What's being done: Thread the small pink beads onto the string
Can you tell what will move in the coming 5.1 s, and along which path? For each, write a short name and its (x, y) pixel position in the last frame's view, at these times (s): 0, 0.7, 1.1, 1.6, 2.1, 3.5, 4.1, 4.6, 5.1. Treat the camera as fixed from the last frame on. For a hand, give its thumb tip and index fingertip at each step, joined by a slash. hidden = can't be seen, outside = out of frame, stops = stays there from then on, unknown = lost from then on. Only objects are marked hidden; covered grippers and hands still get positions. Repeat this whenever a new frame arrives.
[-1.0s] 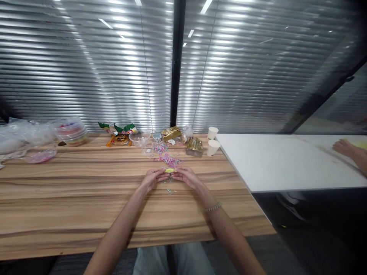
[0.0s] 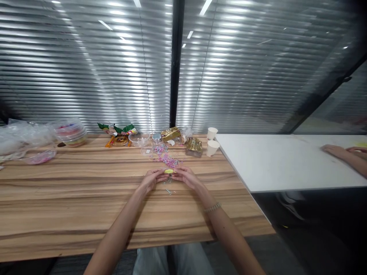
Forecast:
folded yellow ribbon piece: (169, 172) (169, 172) (169, 171) (139, 161) (2, 192) (2, 192) (2, 192) hidden hidden
folded yellow ribbon piece: hidden hidden (266, 159) (266, 159) (266, 159) (261, 157) (238, 159) (161, 167) (167, 168)
left hand: (165, 170)/(166, 171) (165, 170)/(165, 171) (164, 170)/(165, 170) (131, 165)/(132, 163) (110, 171)/(109, 168) (155, 167)/(155, 165) (157, 168)/(159, 166) (163, 174)/(163, 167) (163, 172)/(162, 170)
right hand: (176, 171)/(175, 168) (176, 171)/(175, 169) (177, 171)/(176, 169) (180, 167)/(178, 167) (179, 167)/(178, 167) (254, 159)/(254, 160) (240, 164)/(238, 164) (166, 168)/(168, 167) (172, 168)/(172, 167)

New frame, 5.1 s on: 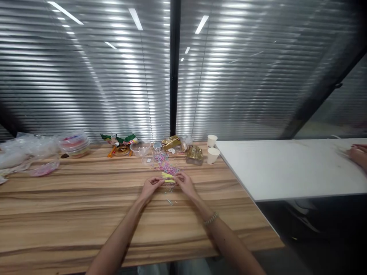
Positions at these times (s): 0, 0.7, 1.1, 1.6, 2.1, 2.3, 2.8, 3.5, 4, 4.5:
folded yellow ribbon piece: (168, 177) (168, 181) (168, 183) (182, 169) (190, 166) (189, 166) (174, 180) (176, 180) (175, 182) (177, 179)
left hand: (164, 181)/(163, 180) (165, 181)/(164, 178) (166, 183)/(166, 181) (167, 173)/(169, 170) (170, 168)/(173, 170) (169, 172)/(170, 173) (167, 182)/(167, 181) (167, 181)/(166, 181) (169, 184)/(169, 185) (169, 182)/(171, 186)
right hand: (173, 178)/(173, 176) (171, 181)/(169, 181) (167, 187)/(164, 182) (182, 173)/(178, 172) (187, 168)/(184, 171) (188, 168)/(184, 169) (169, 182)/(168, 182) (172, 181)/(171, 182) (170, 183)/(169, 184) (172, 179)/(172, 182)

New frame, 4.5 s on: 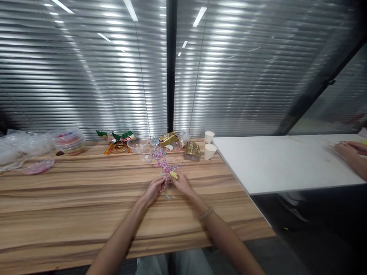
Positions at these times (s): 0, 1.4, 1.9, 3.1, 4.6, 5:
folded yellow ribbon piece: (174, 175) (166, 182) (163, 180) (170, 172) (165, 177) (164, 181)
left hand: (166, 179)/(168, 182) (165, 180)/(164, 175) (167, 184)/(165, 176) (168, 184)/(170, 185) (164, 178)/(164, 181) (164, 180)/(165, 181)
right hand: (169, 175)/(169, 178) (164, 185)/(162, 188) (168, 184)/(163, 182) (171, 173)/(174, 180) (166, 179)/(165, 186) (169, 182)/(166, 183)

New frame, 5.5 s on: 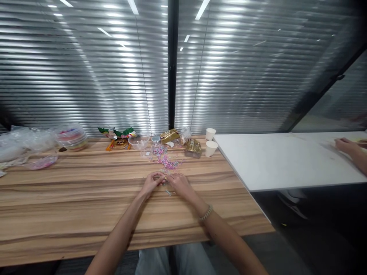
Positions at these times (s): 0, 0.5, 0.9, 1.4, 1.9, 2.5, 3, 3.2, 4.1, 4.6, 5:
folded yellow ribbon piece: (165, 179) (164, 174) (172, 171) (180, 167) (177, 168) (173, 173) (176, 172) (175, 172) (175, 173) (171, 175) (174, 173)
left hand: (167, 177)/(164, 177) (166, 177)/(162, 165) (166, 176)/(165, 174) (170, 180)/(172, 178) (170, 181)/(173, 178) (167, 177)/(168, 175) (165, 174)/(165, 172) (165, 174)/(165, 172) (167, 178)/(169, 176) (167, 176)/(167, 178) (168, 177)/(167, 181)
right hand: (169, 181)/(165, 179) (168, 177)/(163, 177) (169, 174)/(168, 172) (178, 165)/(179, 168) (174, 170)/(174, 172) (169, 176)/(169, 177) (172, 173)/(171, 174) (170, 174)/(169, 175) (170, 173)/(170, 176) (169, 177)/(167, 174) (171, 174)/(170, 176)

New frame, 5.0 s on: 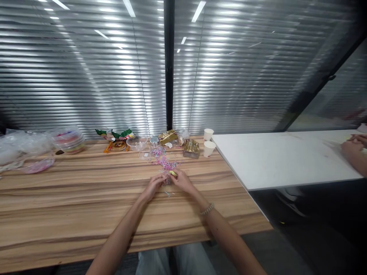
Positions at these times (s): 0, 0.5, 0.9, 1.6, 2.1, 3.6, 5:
folded yellow ribbon piece: (173, 173) (168, 173) (166, 176) (168, 172) (166, 174) stops
left hand: (167, 178)/(166, 182) (161, 174)/(162, 172) (165, 179)/(166, 174) (167, 177)/(169, 179) (164, 174)/(165, 182) (162, 174)/(163, 172) (164, 176)/(163, 171)
right hand: (170, 175)/(169, 177) (168, 175)/(164, 172) (168, 178)/(164, 180) (170, 171)/(168, 177) (168, 175)/(164, 178) (165, 177)/(166, 182) (168, 174)/(168, 172)

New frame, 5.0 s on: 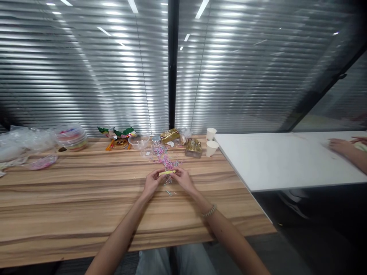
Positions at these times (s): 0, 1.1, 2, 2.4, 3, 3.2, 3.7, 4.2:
folded yellow ribbon piece: (167, 173) (166, 174) (167, 174) (166, 174) (168, 174) (165, 172) (158, 165) (161, 165)
left hand: (165, 175)/(165, 170) (166, 176)/(165, 171) (166, 174)/(166, 172) (166, 175)/(166, 173) (167, 175)/(168, 175) (166, 174)/(166, 173) (161, 168)/(159, 170) (162, 169)/(161, 171)
right hand: (170, 174)/(170, 171) (170, 174)/(170, 172) (170, 174)/(170, 173) (170, 174)/(170, 172) (170, 174)/(170, 172) (175, 169)/(176, 161) (244, 158)/(243, 155) unknown

